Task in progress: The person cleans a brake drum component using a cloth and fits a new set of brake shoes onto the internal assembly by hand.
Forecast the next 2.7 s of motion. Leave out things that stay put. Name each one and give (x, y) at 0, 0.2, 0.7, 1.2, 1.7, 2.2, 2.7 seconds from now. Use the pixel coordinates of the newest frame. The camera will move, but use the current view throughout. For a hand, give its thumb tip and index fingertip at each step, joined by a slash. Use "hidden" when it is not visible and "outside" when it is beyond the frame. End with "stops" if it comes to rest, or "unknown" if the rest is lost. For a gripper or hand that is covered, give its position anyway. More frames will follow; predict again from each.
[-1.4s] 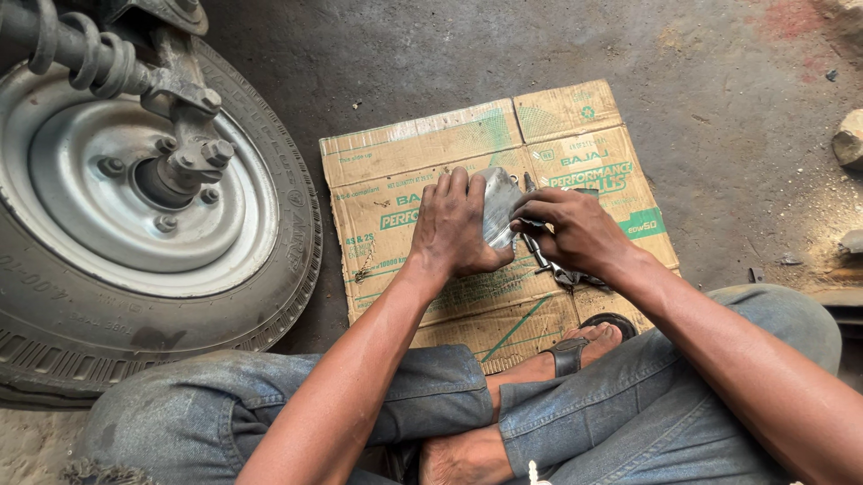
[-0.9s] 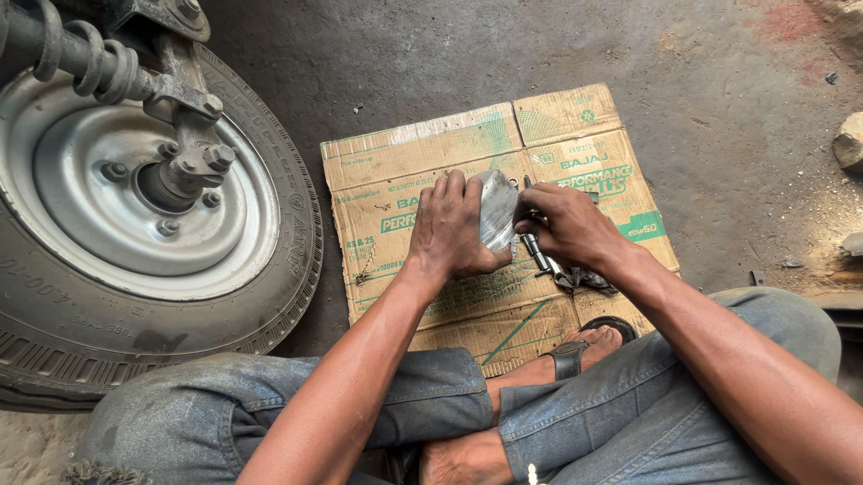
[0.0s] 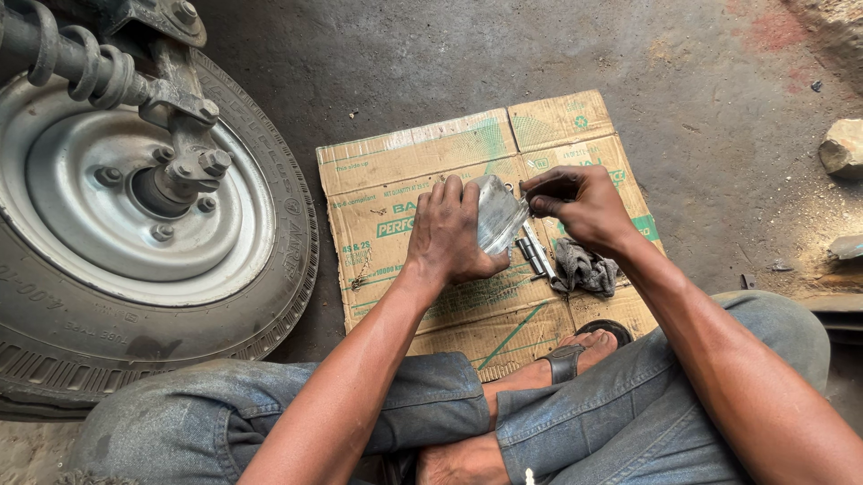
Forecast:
small blue-grey piece of emery cloth: (531, 205) (525, 217) (524, 228) (530, 228) stops
right hand: (534, 203)/(527, 191) (525, 214)/(509, 213) (529, 222)/(510, 217) (518, 220)/(516, 218) (520, 228)/(518, 222) (519, 226)/(519, 222) (518, 232)/(515, 228)

